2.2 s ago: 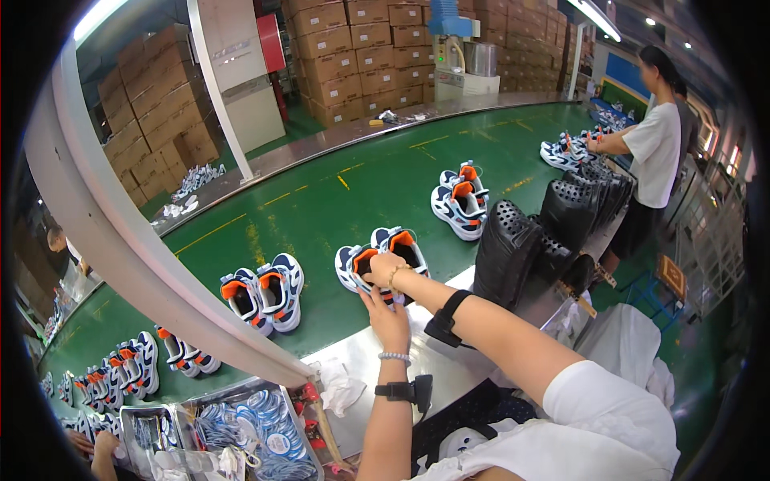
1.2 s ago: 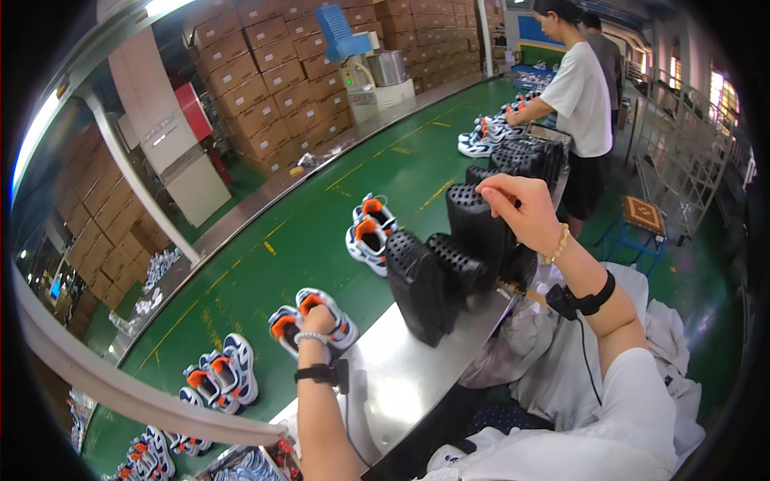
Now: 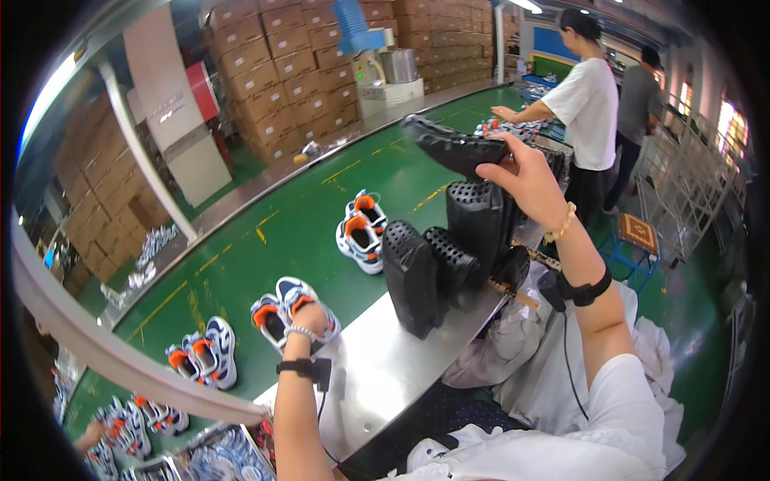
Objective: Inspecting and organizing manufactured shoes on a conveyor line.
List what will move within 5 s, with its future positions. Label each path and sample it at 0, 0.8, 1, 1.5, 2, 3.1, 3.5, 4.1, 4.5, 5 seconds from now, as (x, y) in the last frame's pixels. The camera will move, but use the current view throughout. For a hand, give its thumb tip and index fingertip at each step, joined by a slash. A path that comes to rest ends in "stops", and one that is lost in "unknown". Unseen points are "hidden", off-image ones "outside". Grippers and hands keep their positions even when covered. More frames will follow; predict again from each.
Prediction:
white and navy sneaker with orange lining: (307, 308) (303, 310) (301, 309) (300, 315) (294, 319) (266, 338) stops
white and navy sneaker with orange lining: (360, 243) (360, 243) (360, 243) (360, 243) (360, 243) (335, 266) (334, 289) (328, 295) (320, 300) (318, 303)
left hand: (315, 318)/(315, 317) (320, 340)/(303, 328) (317, 339)/(301, 328) (313, 340)/(300, 333) (300, 344)/(283, 331) (363, 270)/(356, 264) (334, 279)/(331, 275) (331, 287)/(328, 286) (321, 292)/(315, 288) (334, 309)/(327, 307)
right hand: (480, 174)/(486, 153) (304, 313)/(305, 310) (304, 311)/(306, 308) (291, 311)/(295, 312) (351, 349)/(355, 346) (401, 359)/(400, 359) (400, 358)/(401, 359) (404, 353)/(403, 354) stops

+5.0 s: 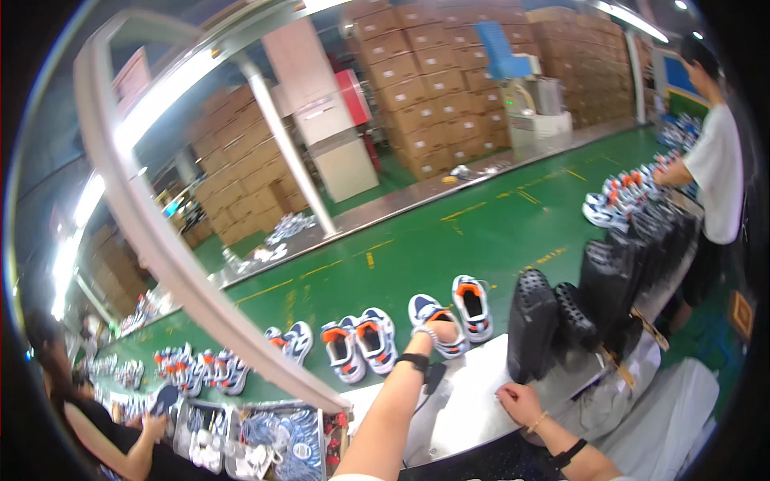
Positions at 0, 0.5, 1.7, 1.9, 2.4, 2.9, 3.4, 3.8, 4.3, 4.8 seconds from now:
white and navy sneaker with orange lining: (437, 325) (433, 323) (397, 339) (400, 335) (394, 336) (372, 338) (372, 344) stops
white and navy sneaker with orange lining: (472, 308) (472, 308) (472, 308) (472, 308) (472, 308) (472, 308) (448, 314) (439, 315) (424, 322) (430, 325)
black perforated plastic shoe insert: hidden hidden hidden hidden hidden hidden hidden hidden (639, 235) (438, 324)
left hand: (450, 335)/(444, 331) (460, 327)/(453, 320) (443, 355)/(417, 333) (444, 353)/(419, 336) (444, 354)/(433, 341) (427, 355)/(423, 336) (481, 322)/(458, 331) (468, 353)/(442, 345) (443, 351)/(435, 348) (441, 352)/(427, 337)
right hand: (498, 393)/(498, 395) (631, 232)/(637, 226) (438, 325)/(456, 313) (432, 326)/(447, 316) (420, 325)/(431, 321) (453, 364)/(444, 352) (659, 223)/(662, 207) (649, 251)/(653, 237) (642, 250)/(652, 230) (455, 332)/(466, 313)

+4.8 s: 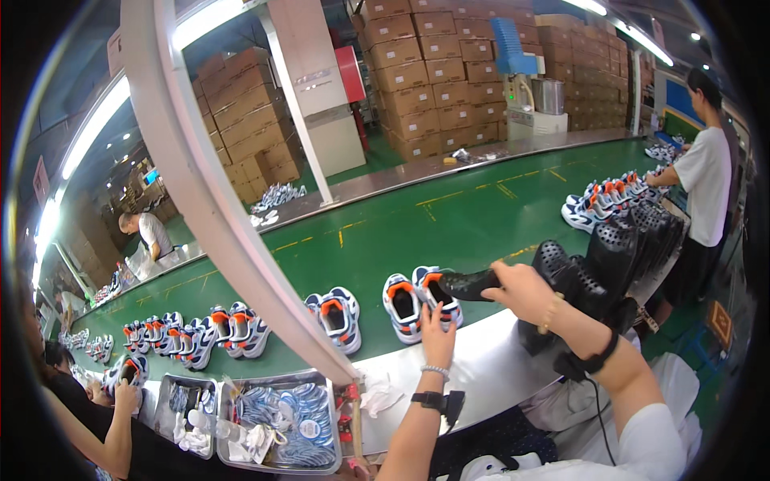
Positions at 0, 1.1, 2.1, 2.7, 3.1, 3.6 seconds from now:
white and navy sneaker with orange lining: (403, 308) (403, 308) (403, 308) (396, 304) (391, 303) (387, 311)
left hand: (453, 321)/(440, 305) (444, 323)/(431, 310) (418, 322)/(413, 306) (419, 364)/(414, 352) (416, 353)/(406, 337) (448, 340)/(443, 331)
right hand: (487, 292)/(496, 275) (429, 294)/(431, 294) (431, 309)/(431, 300) (438, 357)/(439, 345) (447, 351)/(445, 337) (498, 362)/(493, 367)

